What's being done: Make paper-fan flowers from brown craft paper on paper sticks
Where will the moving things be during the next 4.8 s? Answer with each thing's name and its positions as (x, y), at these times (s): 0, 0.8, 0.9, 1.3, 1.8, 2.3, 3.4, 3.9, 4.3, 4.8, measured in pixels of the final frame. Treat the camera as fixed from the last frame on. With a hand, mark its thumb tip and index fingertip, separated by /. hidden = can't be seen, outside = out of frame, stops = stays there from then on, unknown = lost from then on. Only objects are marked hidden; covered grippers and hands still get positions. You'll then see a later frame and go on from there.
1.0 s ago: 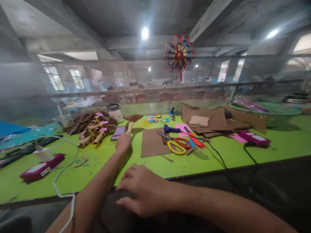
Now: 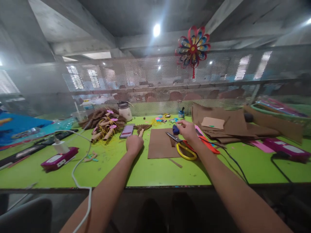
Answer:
right hand: (177, 125)/(175, 125) (176, 134)/(175, 137) (177, 137)/(176, 139) (170, 142)/(173, 140) (164, 134)/(165, 139) (161, 137)/(161, 139) (161, 141)/(160, 141) (165, 132)/(164, 129) (164, 135)/(163, 135) (164, 134)/(166, 135)

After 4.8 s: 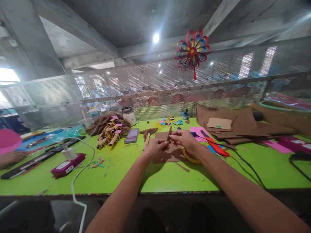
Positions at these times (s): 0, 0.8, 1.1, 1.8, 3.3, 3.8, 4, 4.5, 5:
brown paper-fan flower on a stick: (148, 135) (148, 137) (146, 131) (170, 119) (172, 120) (172, 120) (172, 121) stops
small pleated brown paper leaf: (170, 133) (176, 134) (175, 134) (182, 122) (179, 125) (179, 125) (178, 126) stops
left hand: (170, 142)/(170, 146) (150, 142)/(147, 143) (145, 140)/(145, 138) (168, 135)/(167, 137) (170, 138)/(167, 139) (170, 137)/(168, 139) (169, 137)/(167, 139) (168, 136)/(165, 140) (166, 137)/(164, 140)
right hand: (169, 137)/(171, 138) (171, 137)/(173, 138) (170, 138)/(172, 138) (176, 127)/(177, 127) (172, 129)/(177, 131) (171, 130)/(175, 131) (171, 129)/(175, 131) (170, 131)/(173, 131) (169, 131)/(171, 131)

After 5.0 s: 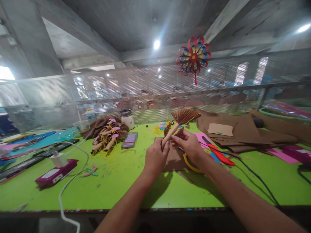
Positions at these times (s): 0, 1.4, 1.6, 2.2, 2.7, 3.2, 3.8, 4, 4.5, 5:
brown paper-fan flower on a stick: (175, 128) (171, 125) (173, 125) (173, 126) (173, 127) (164, 124) (149, 129) (148, 133) (145, 136) (145, 141)
small pleated brown paper leaf: (180, 133) (175, 130) (176, 130) (177, 130) (176, 130) (167, 130) (151, 132) (150, 135) hidden hidden
left hand: (168, 143)/(166, 147) (163, 141)/(161, 145) (165, 142)/(162, 144) (165, 143)/(163, 144) (165, 143)/(162, 145) (159, 140)/(157, 144) (147, 142)/(146, 144) (147, 144)/(145, 146) (145, 144)/(142, 146) (145, 145)/(139, 148)
right hand: (172, 137)/(174, 137) (175, 133)/(174, 134) (175, 133)/(175, 136) (175, 133)/(175, 136) (174, 133)/(174, 134) (168, 138)/(169, 146) (160, 155)/(163, 159) (160, 158)/(163, 161) (162, 165)/(165, 169) (163, 163)/(166, 167)

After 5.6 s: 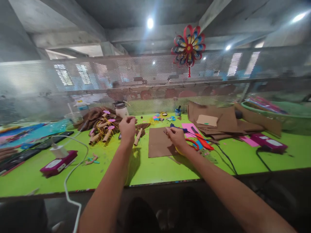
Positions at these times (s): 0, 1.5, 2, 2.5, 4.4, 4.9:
large pink paper sheet: (190, 129) (190, 129) (190, 130) (193, 127) hidden (185, 120)
left hand: (135, 122)/(137, 120) (160, 144)/(161, 147) stops
right hand: (168, 128)/(168, 136) (190, 128)/(187, 123) (191, 127)/(187, 123) (195, 123)/(194, 124) unknown

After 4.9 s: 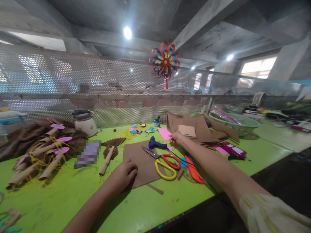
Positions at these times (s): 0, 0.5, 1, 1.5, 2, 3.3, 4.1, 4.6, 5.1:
small pink paper piece: (220, 150) (220, 150) (220, 150) hidden hidden (137, 156) (127, 151) (120, 134) (133, 137)
yellow and red scissors: (164, 162) (164, 162) (164, 162) (164, 162) (164, 162) (162, 165) (165, 166) (147, 169) (140, 171)
left hand: (137, 169)/(137, 173) (138, 168)/(138, 171) (138, 168)/(138, 170) (137, 168)/(138, 170) (138, 167)/(138, 169) (134, 165)/(133, 158) (120, 156)/(122, 154) (110, 136)/(112, 135) (121, 139)/(123, 137)
right hand: (166, 132)/(166, 133) (205, 150)/(194, 142) (214, 146)/(213, 140) (214, 148)/(216, 146) (216, 147)/(216, 147) (166, 167)/(168, 166) (164, 169)/(159, 164) (142, 179)/(140, 167) (131, 175)/(134, 163)

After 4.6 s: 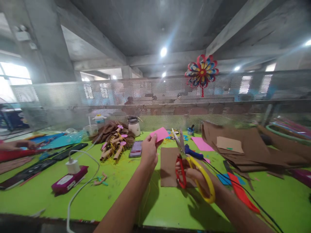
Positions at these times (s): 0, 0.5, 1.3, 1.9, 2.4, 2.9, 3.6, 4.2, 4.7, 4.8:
small pink paper piece: (159, 135) (169, 139) (170, 144) (170, 144) (169, 145) (168, 146) (170, 150) stops
yellow and red scissors: (189, 165) (182, 167) (183, 169) (183, 169) (184, 170) (189, 165) (185, 167) stops
left hand: (157, 134)/(158, 133) (166, 137)/(167, 136) (166, 141)/(167, 144) (166, 141)/(167, 143) (166, 141)/(168, 141) (169, 142)/(170, 143) (170, 144)/(172, 146) stops
right hand: (183, 172)/(181, 164) (173, 168)/(174, 160) (175, 165)/(175, 161) (175, 165)/(175, 161) (175, 167)/(176, 167) (182, 160)/(180, 158) (180, 164)/(178, 161) stops

